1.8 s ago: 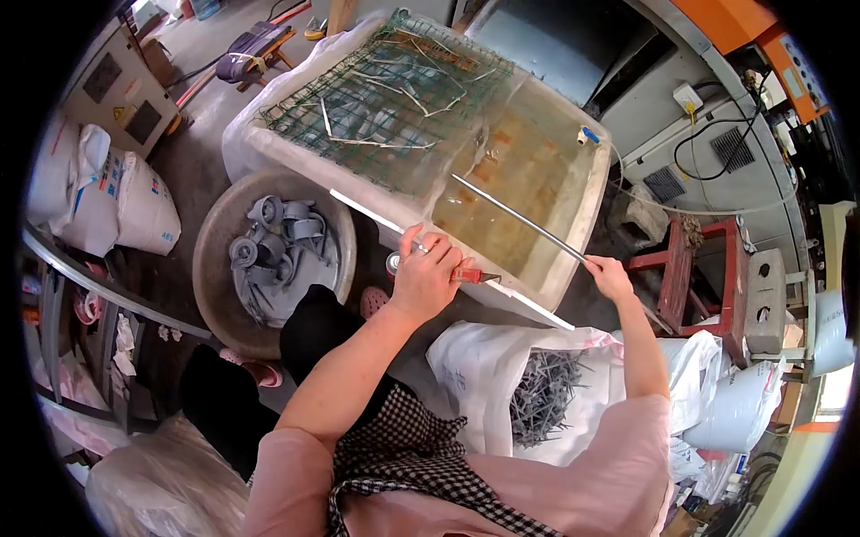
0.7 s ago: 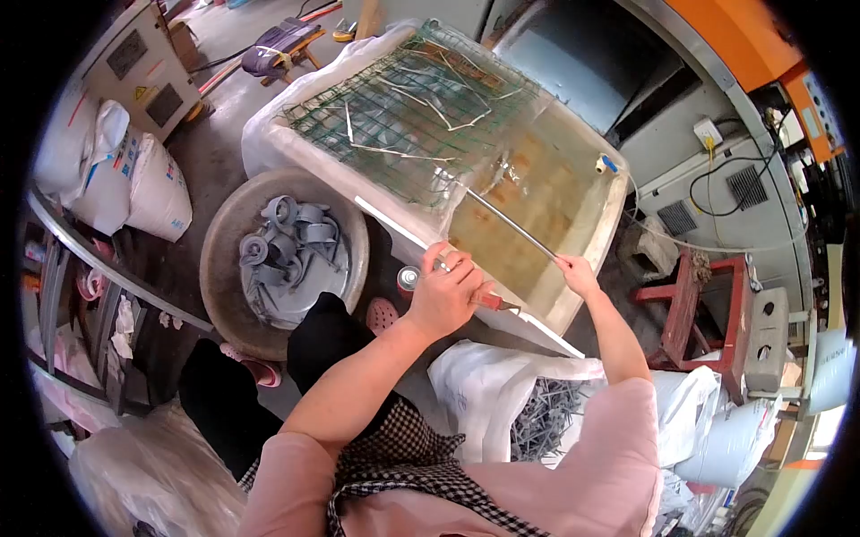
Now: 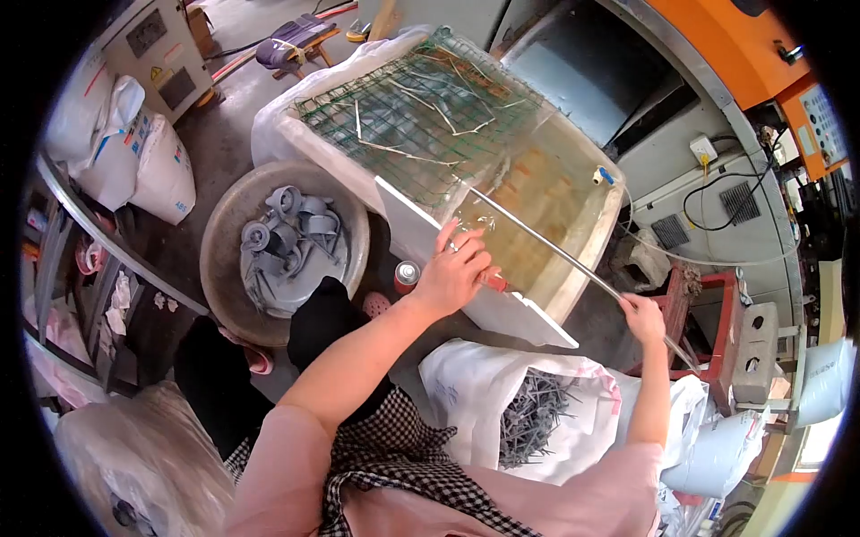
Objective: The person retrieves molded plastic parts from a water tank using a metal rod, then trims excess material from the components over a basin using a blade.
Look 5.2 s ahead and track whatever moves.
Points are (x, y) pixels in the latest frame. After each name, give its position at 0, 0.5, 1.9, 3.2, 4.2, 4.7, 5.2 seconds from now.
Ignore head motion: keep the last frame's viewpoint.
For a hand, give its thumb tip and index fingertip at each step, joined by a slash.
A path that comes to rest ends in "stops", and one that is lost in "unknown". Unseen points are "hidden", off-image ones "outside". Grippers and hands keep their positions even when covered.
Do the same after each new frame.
long metal rod: (571, 259) (586, 264) (406, 167) stops
red-handled trimming blade: (493, 279) (490, 267) (281, 188) (252, 202) (220, 238) (205, 258) (209, 257)
white flat board: (477, 273) (470, 273) (456, 261) stops
grey plastic jug top: hidden hidden (249, 260) (234, 216) (179, 251) (196, 262) (200, 259)
left hand: (491, 270)/(482, 267) (477, 266)/(493, 240) (236, 249)/(234, 255) (220, 231)/(228, 206) (151, 271)/(184, 285) (168, 275)/(188, 288) (167, 273)/(189, 284)
right hand: (623, 299)/(626, 297) (667, 350)/(668, 348) (275, 187)/(277, 185) (232, 240)/(250, 187) (209, 254)/(215, 247) (214, 279)/(200, 270) (215, 275)/(202, 268)

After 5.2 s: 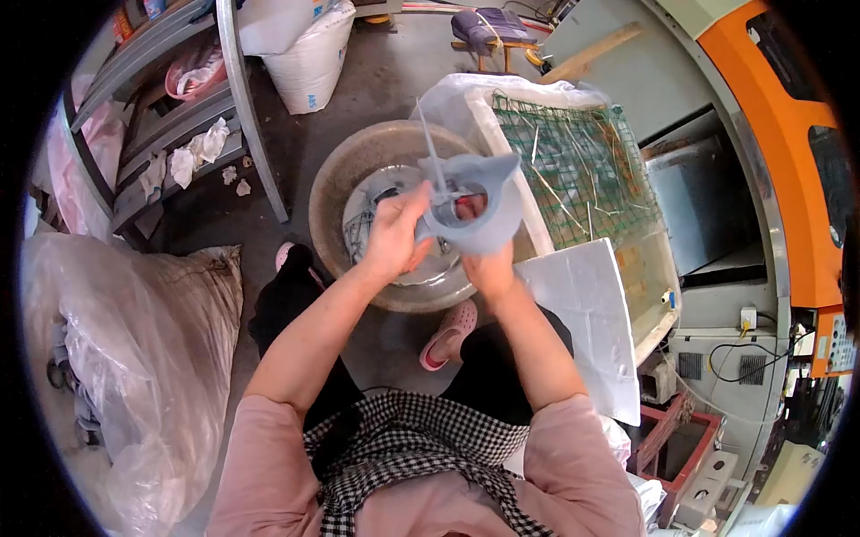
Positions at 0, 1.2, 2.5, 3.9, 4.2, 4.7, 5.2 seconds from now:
red-handled trimming blade: (469, 207) (415, 194) hidden (505, 186) (478, 181) (486, 202) (453, 206)
grey plastic jug top: (470, 204) (353, 165) (399, 136) (432, 140) (425, 141) (393, 192) hidden
grey plastic jug top: hidden (390, 211) (464, 168) (499, 191) (484, 184) (433, 174) (373, 156)
grey plastic jug top: hidden hidden hidden hidden hidden (461, 212) (450, 195)
left hand: (422, 187)/(439, 219) (344, 174)/(332, 165) (404, 194)/(406, 215) (426, 213)/(434, 220) (421, 211)/(423, 217) (398, 175)/(402, 187) (342, 149)/(364, 167)
right hand: (458, 227)/(453, 211) (400, 202)/(415, 190) (478, 199)/(484, 183) (471, 206)/(475, 187) (457, 220)/(453, 198) (490, 206)/(495, 211) (454, 217)/(459, 208)

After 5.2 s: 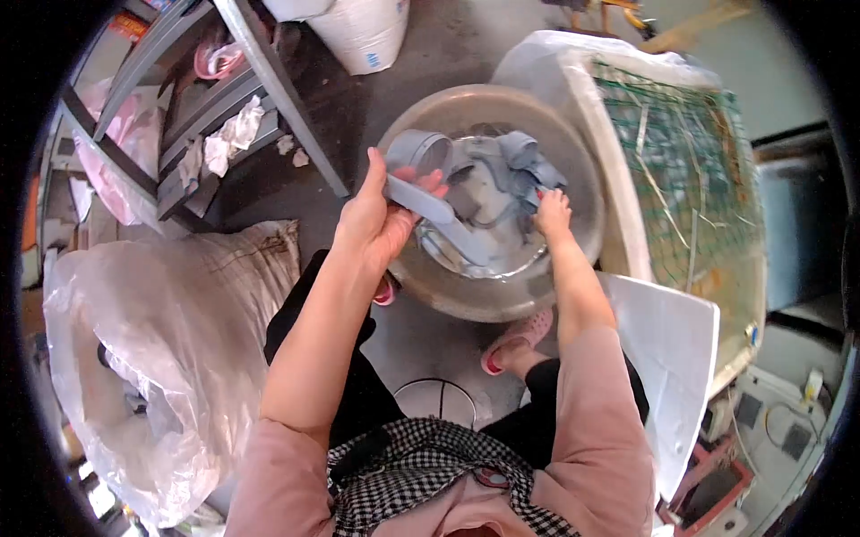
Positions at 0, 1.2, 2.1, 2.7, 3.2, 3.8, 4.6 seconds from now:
red-handled trimming blade: (540, 196) (625, 246) hidden hidden (599, 238) (592, 232) (582, 225)
grey plastic jug top: hidden (378, 188) (380, 191) (385, 189) (391, 189) (403, 191) (393, 173)
grey plastic jug top: (419, 158) (523, 182) (491, 150) (513, 146) (516, 161) (525, 169) (515, 152)
grey plastic jug top: (537, 181) (574, 281) (574, 223) (600, 252) (591, 247) (596, 241) (589, 231)
left hand: (371, 151)/(408, 173) (472, 247)/(482, 233) (480, 272)/(472, 266) (497, 295)/(478, 271) (504, 297)/(499, 278) (513, 296)/(512, 268) (498, 285)/(497, 265)
right hand: (540, 209)/(548, 198) (578, 254)/(621, 239) (586, 273)/(601, 236) (604, 266)/(625, 241) (562, 276)/(553, 251) (570, 271)/(559, 249) (564, 253)/(562, 221)

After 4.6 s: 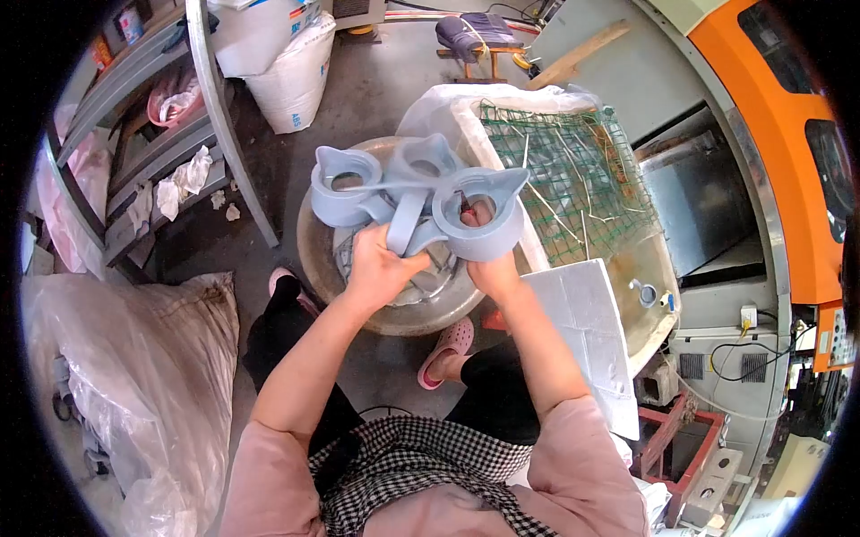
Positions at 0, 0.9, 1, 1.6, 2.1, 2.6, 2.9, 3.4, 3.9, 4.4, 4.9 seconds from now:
red-handled trimming blade: (473, 212) (490, 215) (482, 220) (215, 427) (521, 206) (517, 214) (511, 212) (498, 219) (497, 238) (492, 226) (486, 210)
grey plastic jug top: (347, 188) (356, 242) (341, 254) (77, 433) hidden hidden hidden hidden hidden hidden hidden
grey plastic jug top: (423, 168) (377, 203) (364, 207) (57, 384) hidden hidden hidden hidden hidden hidden hidden
grey plastic jug top: (478, 213) (399, 156) (384, 159) (42, 326) hidden hidden hidden hidden hidden hidden hidden
grey plastic jug top: hidden hidden hidden hidden (377, 270) (385, 237) (412, 225) (467, 217) (465, 205) (480, 208) (484, 216)
left hand: (423, 257)/(420, 244) (399, 202)/(393, 198) (388, 200)/(383, 196) (79, 416)/(97, 406) unknown
right hand: (465, 235)/(459, 212) (474, 215)/(491, 220) (459, 220)/(475, 226) (184, 422)/(183, 413) (504, 193)/(501, 199) (500, 214)/(512, 222) (494, 215)/(505, 219) (484, 212)/(490, 209) (502, 196)/(481, 200) (479, 232)/(477, 213) (469, 240)/(470, 225)

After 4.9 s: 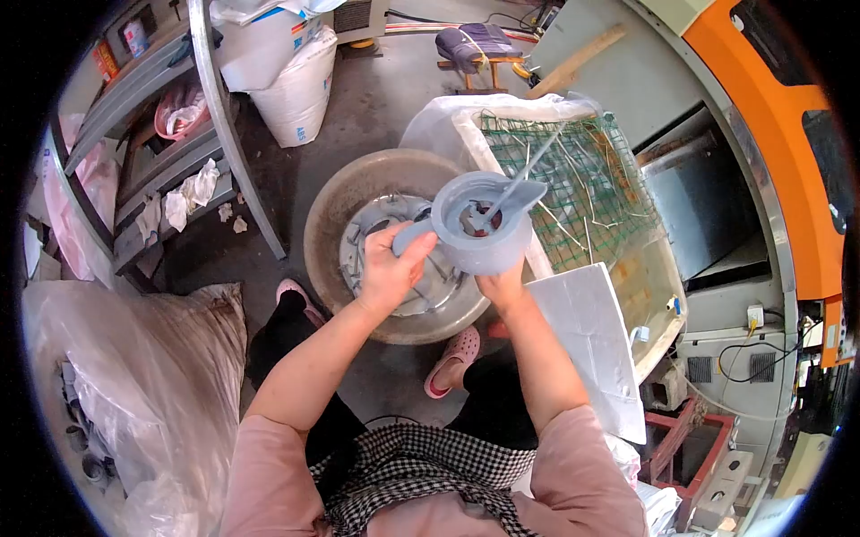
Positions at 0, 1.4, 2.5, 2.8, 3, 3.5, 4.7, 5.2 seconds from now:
red-handled trimming blade: (484, 217) (490, 208) (420, 249) (375, 226) (387, 224) (482, 233) (475, 210) (461, 275)
grey plastic jug top: (481, 223) (490, 219) (380, 167) (349, 163) (322, 157) (347, 157) (394, 167) (400, 177)
grey plastic jug top: (376, 223) (376, 223) (376, 223) (380, 229) (376, 214) (443, 210) (467, 220) (458, 216)
left hand: (432, 236)/(428, 250) (443, 225)/(431, 254) (343, 179)/(339, 218) (307, 187)/(319, 209) (296, 181)/(312, 184) (381, 205)/(381, 191) (388, 213)/(396, 236) (388, 203)/(393, 221)
right hand: (469, 246)/(469, 232) (481, 237)/(480, 211) (417, 258)/(425, 257) (362, 221)/(371, 224) (382, 207)/(384, 214) (480, 175)/(471, 183) (442, 231)/(456, 206) (442, 250)/(439, 233)

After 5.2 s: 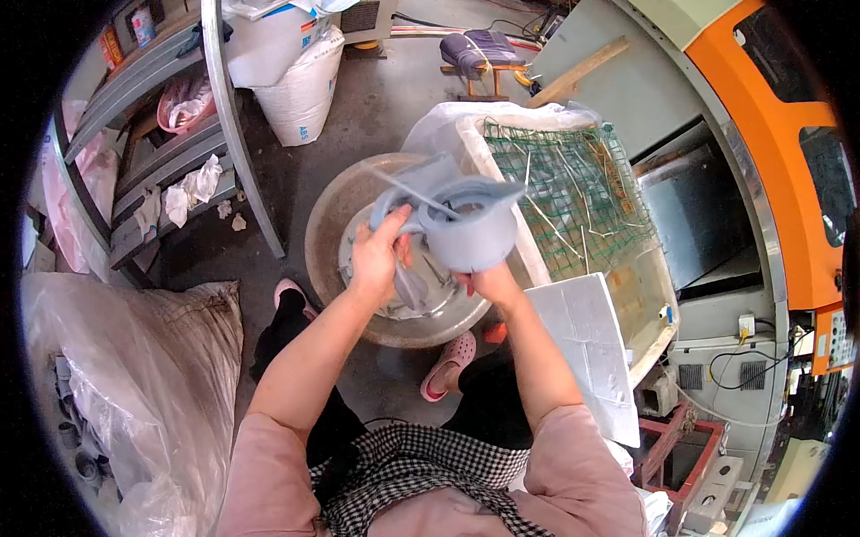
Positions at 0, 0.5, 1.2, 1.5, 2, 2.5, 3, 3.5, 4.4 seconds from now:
red-handled trimming blade: (469, 282) (465, 225) hidden hidden hidden (499, 223) (481, 223) (464, 231) (430, 222)
grey plastic jug top: (419, 185) (401, 219) (303, 180) (70, 267) hidden hidden hidden hidden hidden
grey plastic jug top: (469, 224) (482, 221) (368, 164) (94, 216) hidden hidden hidden hidden hidden
grey plastic jug top: (440, 236) (440, 236) (432, 227) (429, 224) (455, 201) (476, 219) (482, 223) (484, 237) (373, 159)
left hand: (403, 210)/(407, 228) (413, 206)/(432, 220) (356, 205)/(349, 216) (94, 264)/(105, 271) (126, 251)/(101, 248) (411, 219)/(418, 268) (401, 218)/(400, 263) (407, 216)/(400, 266) (324, 183)/(341, 224)
right hand: (451, 257)/(448, 240) (459, 224)/(471, 218) (448, 249)/(456, 235) (441, 243)/(445, 224) (481, 212)/(479, 186) (499, 201)/(492, 209) (467, 246)/(466, 226) (447, 259)/(446, 230) (428, 228)/(432, 222)

